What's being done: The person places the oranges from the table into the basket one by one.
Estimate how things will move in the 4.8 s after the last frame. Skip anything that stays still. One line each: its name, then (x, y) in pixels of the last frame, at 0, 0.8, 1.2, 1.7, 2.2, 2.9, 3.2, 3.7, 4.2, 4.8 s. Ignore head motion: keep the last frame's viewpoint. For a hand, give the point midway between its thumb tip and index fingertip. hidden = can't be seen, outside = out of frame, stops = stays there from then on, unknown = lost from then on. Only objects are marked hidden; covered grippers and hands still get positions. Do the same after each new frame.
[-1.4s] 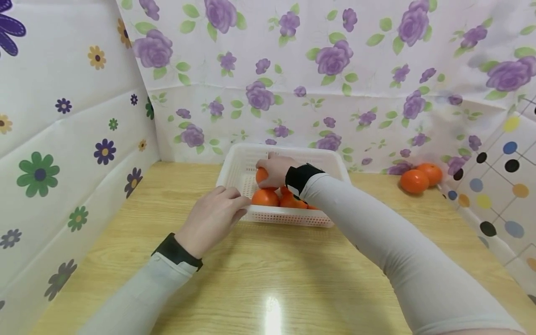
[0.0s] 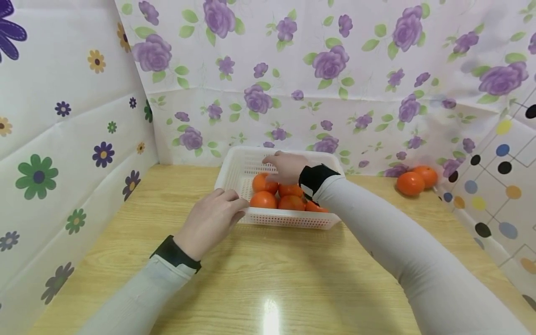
right hand: (262, 171) (292, 158) (311, 154) (342, 155) (362, 156) (382, 165) (385, 168) (391, 175) (390, 177) (390, 179)

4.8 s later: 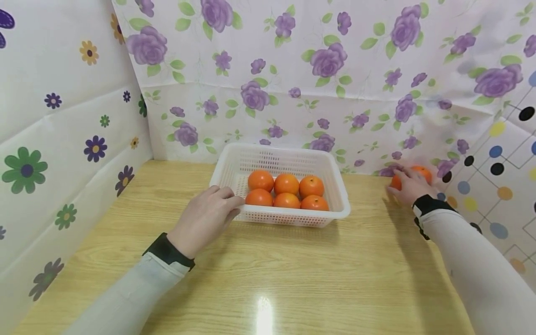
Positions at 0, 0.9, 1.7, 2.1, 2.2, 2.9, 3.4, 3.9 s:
orange: (403, 184) (404, 185) (399, 186) (399, 186) (399, 186) (389, 179) (378, 175) (369, 169)
right hand: (385, 179) (386, 179) (388, 185) (386, 185) (387, 185) (378, 180) (366, 175) (358, 168)

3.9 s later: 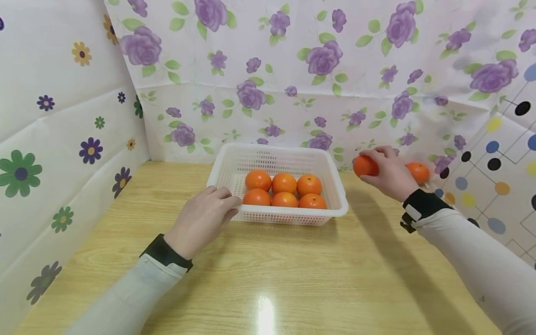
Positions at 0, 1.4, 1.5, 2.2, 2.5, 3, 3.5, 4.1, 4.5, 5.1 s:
orange: (366, 167) (285, 165) (282, 165) (261, 177) (255, 179) (247, 181) (242, 183) stops
right hand: (355, 166) (276, 167) (274, 168) (252, 177) (248, 179) (239, 181) (235, 181) (239, 186) (246, 182) (270, 171)

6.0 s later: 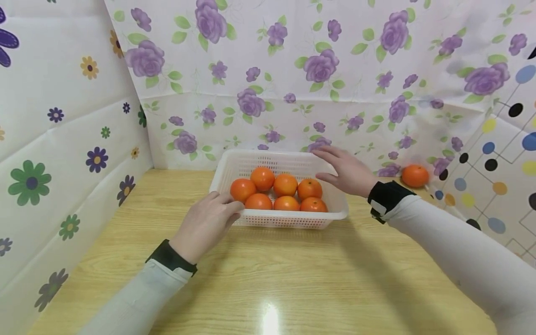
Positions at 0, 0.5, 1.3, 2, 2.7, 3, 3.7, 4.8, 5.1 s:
right hand: (312, 165) (334, 162) (369, 157) (392, 153) (406, 158) (409, 161) (404, 168) (401, 172) (398, 174)

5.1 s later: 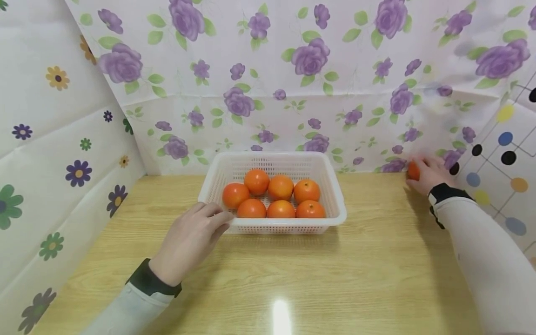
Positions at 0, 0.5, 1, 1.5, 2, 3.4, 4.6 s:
orange: (419, 170) (419, 170) (417, 175) (411, 178) (391, 169) (300, 175) hidden
right hand: (403, 170) (405, 171) (404, 173) (396, 176) (377, 169) (289, 177) unknown

